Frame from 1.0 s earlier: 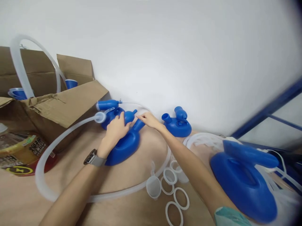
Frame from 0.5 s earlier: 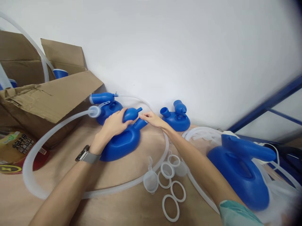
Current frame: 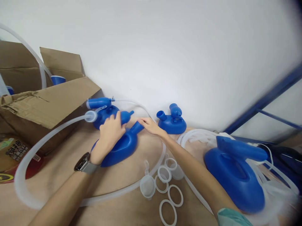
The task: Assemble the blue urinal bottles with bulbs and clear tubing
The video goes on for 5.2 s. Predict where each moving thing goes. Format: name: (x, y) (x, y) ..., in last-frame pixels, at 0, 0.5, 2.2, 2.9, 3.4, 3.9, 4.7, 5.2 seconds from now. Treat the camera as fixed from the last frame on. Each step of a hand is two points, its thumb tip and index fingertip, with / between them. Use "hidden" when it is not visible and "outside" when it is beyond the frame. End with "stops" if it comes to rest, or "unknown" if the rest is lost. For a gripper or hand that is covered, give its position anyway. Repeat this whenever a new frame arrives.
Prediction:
blue urinal bottle: (118, 149) (118, 149) (118, 149) (117, 146) (131, 123) (137, 124) stops
blue bulb funnel: (124, 117) (126, 118) (108, 116) (125, 124) (136, 109) (142, 109) stops
left hand: (125, 122)/(120, 112) (126, 124)/(122, 112) (104, 105)/(92, 105) (119, 109)/(122, 116) (98, 118)/(95, 114) (100, 112)/(96, 117) (91, 105)/(95, 115) (89, 102)/(88, 102)
right hand: (137, 119)/(142, 126) (151, 105)/(157, 116) (149, 145)/(147, 129) (133, 129)/(133, 127) (134, 110)/(136, 104) (102, 109)/(108, 94) (100, 114)/(92, 103) (105, 112)/(105, 99)

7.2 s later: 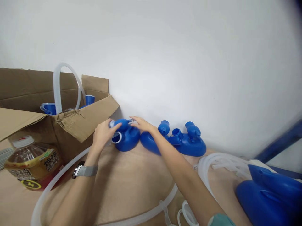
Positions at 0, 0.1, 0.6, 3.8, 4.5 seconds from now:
blue bulb funnel: (121, 125) (119, 122) (116, 119) hidden (265, 146)
long clear tubing: (137, 221) (137, 217) (151, 211) hidden outside
small clear lid with tab: hidden hidden (103, 118) hidden (222, 143)
left hand: (120, 122)/(115, 124) (118, 120)/(114, 122) (114, 114)/(110, 116) unknown
right hand: (130, 124)/(128, 119) (127, 124)/(126, 118) (125, 119)/(133, 118) unknown

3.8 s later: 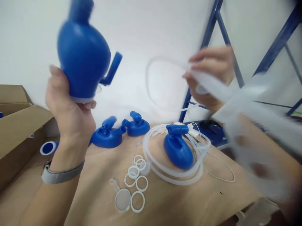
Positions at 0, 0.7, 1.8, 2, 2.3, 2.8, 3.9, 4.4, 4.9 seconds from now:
blue bulb funnel: hidden (127, 113) (89, 125) (94, 136) (104, 139) (128, 133) (134, 144) (142, 142) (136, 150)
long clear tubing: (208, 83) (160, 173) stops
small clear lid with tab: hidden (109, 118) (60, 127) (72, 134) (89, 137) (108, 140) (118, 161) stops
white plastic ring: hidden hidden hidden hidden hidden (114, 132) (120, 145) (121, 172) hidden
right hand: (184, 73)/(182, 65) (174, 157)/(167, 148) (155, 162)/(147, 144) (111, 152)/(110, 124) (102, 147)/(105, 128) (126, 140)/(127, 126) (136, 151)/(130, 137) (142, 146)/(138, 135) (138, 156)/(134, 144)

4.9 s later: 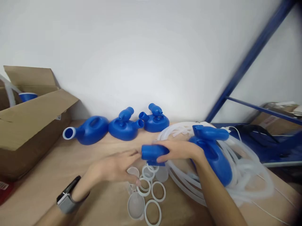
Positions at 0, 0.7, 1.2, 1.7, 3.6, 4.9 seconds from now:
blue urinal bottle: (92, 130) (92, 130) (92, 130) (92, 130) (88, 134) (86, 135)
blue bulb funnel: (155, 153) (166, 143) (175, 141) (174, 141) (81, 118) (81, 118)
white plastic ring: (69, 133) (69, 133) (69, 133) (69, 133) (69, 133) (75, 159)
left hand: (140, 183)/(145, 153) (155, 196)/(163, 184) (161, 176)/(163, 161) (142, 174)/(146, 168) (78, 114)/(81, 115) (82, 163)/(70, 172)
right hand: (157, 160)/(151, 143) (163, 143)/(166, 141) (171, 141)/(171, 137) (171, 142)/(170, 136) unknown

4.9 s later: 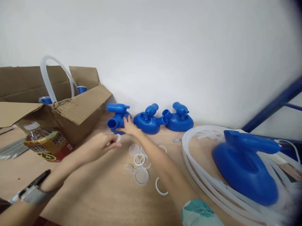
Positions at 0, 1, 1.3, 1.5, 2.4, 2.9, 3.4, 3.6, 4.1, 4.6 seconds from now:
blue urinal bottle: (120, 123) (132, 124) (132, 124) (132, 124) (121, 124) (119, 127) (139, 135) (160, 142) (176, 142) (171, 143)
blue bulb funnel: (118, 109) (118, 109) (118, 109) (118, 109) (118, 109) (114, 112) (132, 115) (155, 125) (170, 127) (167, 123)
white plastic ring: hidden (167, 164) (173, 167) (167, 154) (111, 122) (102, 121) (115, 113) (136, 120) (152, 126) (151, 126)
left hand: (121, 143)/(112, 148) (150, 167)/(158, 156) (175, 174)/(175, 175) (170, 160)/(171, 155) (115, 125)/(112, 121) (110, 123)/(107, 121) (125, 117)/(120, 110) (145, 124)/(141, 117) (160, 128)/(156, 123) (159, 129)/(154, 123)
right hand: (114, 131)/(124, 117) (169, 172)/(167, 171) (179, 174)/(175, 171) (179, 168)/(176, 157) (157, 174)/(156, 154) (144, 170)/(142, 159) (161, 168)/(165, 145) (163, 154)/(172, 127) (166, 132)/(170, 120) (168, 129)/(171, 118)

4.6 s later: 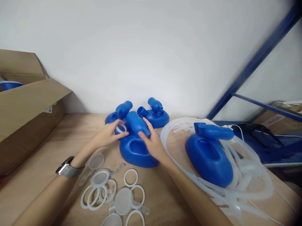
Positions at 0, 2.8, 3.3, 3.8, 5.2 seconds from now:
blue bulb funnel: (137, 124) (158, 130) (151, 133) (147, 139) (146, 132)
white plastic ring: (121, 129) (147, 126) hidden hidden hidden
right hand: (139, 131)/(143, 117) (154, 134)/(156, 122) (146, 139)/(148, 126) (147, 141)/(144, 131) (145, 145)/(140, 138)

